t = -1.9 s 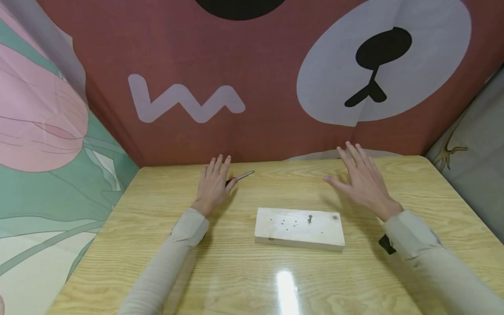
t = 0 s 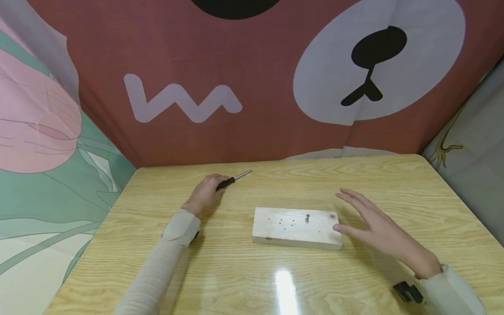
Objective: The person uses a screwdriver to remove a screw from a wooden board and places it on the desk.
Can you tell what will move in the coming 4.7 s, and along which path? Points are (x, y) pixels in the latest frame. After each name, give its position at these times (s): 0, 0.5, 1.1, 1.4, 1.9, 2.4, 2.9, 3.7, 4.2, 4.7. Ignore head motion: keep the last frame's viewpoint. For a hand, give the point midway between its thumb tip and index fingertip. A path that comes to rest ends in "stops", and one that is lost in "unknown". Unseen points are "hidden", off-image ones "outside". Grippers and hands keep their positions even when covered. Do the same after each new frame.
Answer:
black-handled screwdriver: (231, 180) (231, 181) (231, 181) (231, 182) (232, 180) (237, 178) (238, 176) (244, 173) (250, 176) (254, 180)
left hand: (228, 185) (227, 185) (225, 185) (226, 187) (226, 184) (230, 181) (233, 180) (238, 177) (243, 179) (248, 182)
right hand: (337, 209) (334, 216) (330, 226) stops

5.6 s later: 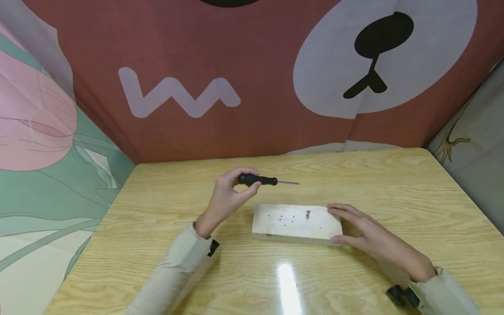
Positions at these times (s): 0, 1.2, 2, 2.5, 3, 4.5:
black-handled screwdriver: (268, 181) (283, 179) (302, 187) (305, 188) stops
left hand: (261, 180) (280, 169) (303, 173) (309, 176) (313, 181) (309, 179)

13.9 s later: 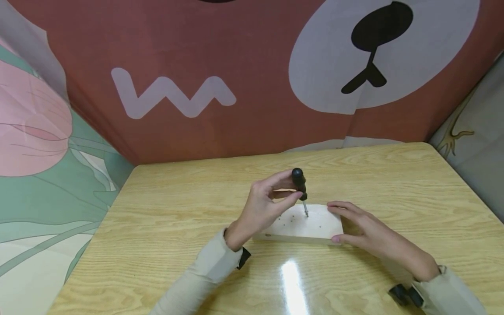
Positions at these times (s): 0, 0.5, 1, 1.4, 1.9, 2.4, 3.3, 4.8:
black-handled screwdriver: (302, 190) (302, 189) (299, 192) (300, 189) (299, 189) (301, 189) (299, 192) (270, 183)
left hand: (304, 185) (304, 183) (304, 186) (307, 181) (305, 181) (304, 182) (302, 185) (267, 183)

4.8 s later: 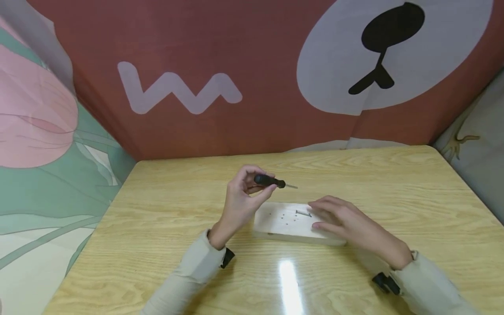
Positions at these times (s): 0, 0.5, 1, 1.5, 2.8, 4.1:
black-handled screwdriver: (276, 182) (269, 182) (267, 183) (267, 187) (245, 181) (237, 187)
small metal screw: (303, 214) (301, 212) (299, 219) (299, 218) (345, 201) (354, 206)
left hand: (273, 182) (266, 184) (262, 185) (260, 189) (244, 184) (232, 190)
right hand: (312, 215) (301, 218) (299, 223) (301, 221) (349, 203) (357, 206)

